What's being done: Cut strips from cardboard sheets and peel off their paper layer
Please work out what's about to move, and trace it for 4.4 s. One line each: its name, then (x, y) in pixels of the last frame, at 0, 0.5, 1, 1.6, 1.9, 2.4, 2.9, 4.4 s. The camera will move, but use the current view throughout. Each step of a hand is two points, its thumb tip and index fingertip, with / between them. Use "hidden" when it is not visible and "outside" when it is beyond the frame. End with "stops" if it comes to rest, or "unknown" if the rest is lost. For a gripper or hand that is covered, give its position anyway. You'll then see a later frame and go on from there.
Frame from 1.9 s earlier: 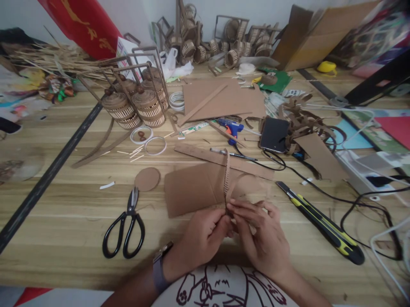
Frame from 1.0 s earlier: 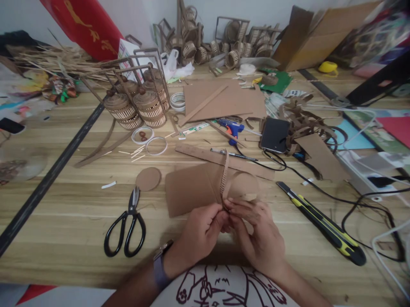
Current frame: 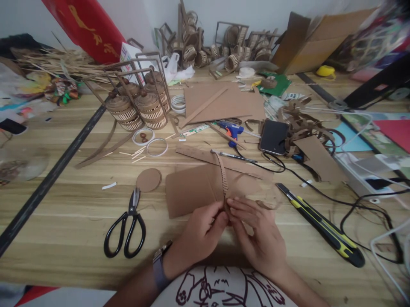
narrow corrugated cardboard strip: (225, 181) (226, 182) (226, 181) (224, 183) (224, 182) (225, 183) (229, 183) (241, 174)
thin brown paper layer: (253, 177) (252, 175) (253, 176) (255, 178) (258, 180) (259, 181) (259, 182) (295, 216)
left hand: (228, 212)/(230, 222) (228, 216)/(226, 235) (228, 211)/(228, 225) (232, 217)/(227, 236) (230, 214)/(226, 232) (230, 219)/(229, 234) (228, 214)/(228, 230) (224, 213)/(230, 211)
right hand: (235, 216)/(229, 216) (238, 215)/(234, 216) (234, 215)/(230, 218) (239, 215)/(233, 214) (235, 215)/(233, 212) (237, 215)/(237, 216) (238, 215)/(238, 214) (235, 210)/(233, 212)

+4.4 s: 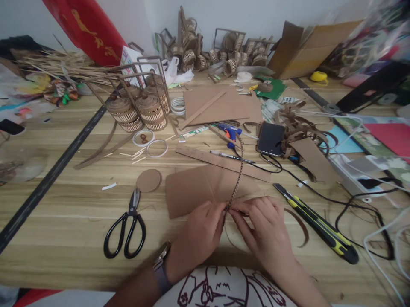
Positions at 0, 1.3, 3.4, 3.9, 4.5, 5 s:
narrow corrugated cardboard strip: (240, 175) (242, 177) (129, 170) (129, 170) (127, 155) (165, 146)
thin brown paper layer: (291, 213) (269, 210) (302, 153) hidden hidden hidden
rectangular cardboard sheet: (205, 188) (205, 188) (205, 188) (218, 183) (210, 187) (210, 187)
long wide cardboard strip: (222, 163) (222, 163) (222, 163) (222, 163) (232, 160) (225, 161)
left hand: (224, 212)/(229, 210) (229, 215)/(230, 229) (164, 192)/(160, 176) (201, 212)/(193, 179) (119, 177)/(122, 183) (138, 170)/(141, 175)
right hand: (235, 209)/(233, 211) (243, 206)/(236, 209) (295, 163)/(296, 166) unknown

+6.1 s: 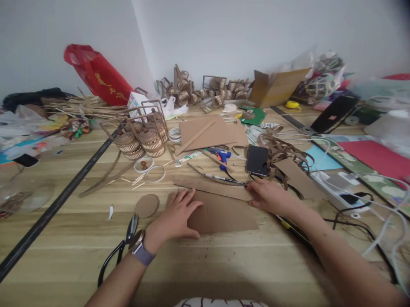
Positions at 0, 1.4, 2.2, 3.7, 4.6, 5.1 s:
rectangular cardboard sheet: (215, 211) (209, 207) (207, 204) stops
long wide cardboard strip: (215, 189) (209, 214) stops
left hand: (196, 241)/(202, 205) (173, 231)/(182, 212) (167, 214)/(172, 215) (172, 218)/(178, 213) (171, 221)/(179, 216) (171, 222)/(179, 217)
right hand: (254, 200)/(249, 194) (245, 224)/(238, 210) (248, 212)/(247, 214) (251, 209)/(240, 203) stops

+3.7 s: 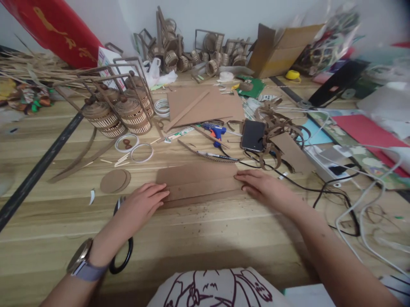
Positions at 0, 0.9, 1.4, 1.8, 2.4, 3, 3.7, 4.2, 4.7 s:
left hand: (162, 199)/(170, 193) (162, 202)/(171, 196) (162, 202)/(171, 197) (163, 202)/(171, 197) (163, 203)/(171, 197) (162, 203)/(171, 198) (164, 195)/(168, 202) (177, 200)/(203, 192) (176, 199)/(202, 194)

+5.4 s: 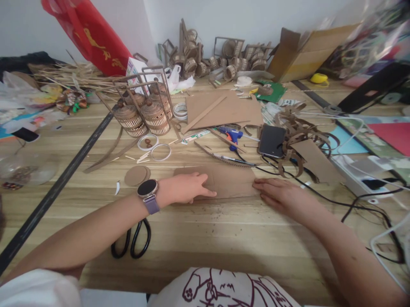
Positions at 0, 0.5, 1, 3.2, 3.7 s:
black and clear pen: (233, 159) (233, 159) (233, 159) (295, 160) (263, 195)
left hand: (191, 196)/(217, 195) (191, 196)/(216, 195) (191, 196)/(217, 195) (219, 194)/(228, 199) (214, 192)/(219, 200)
right hand: (262, 193)/(251, 188) (262, 191)/(250, 188) (262, 191)/(251, 188) (280, 159)/(279, 162) (253, 193)/(250, 194)

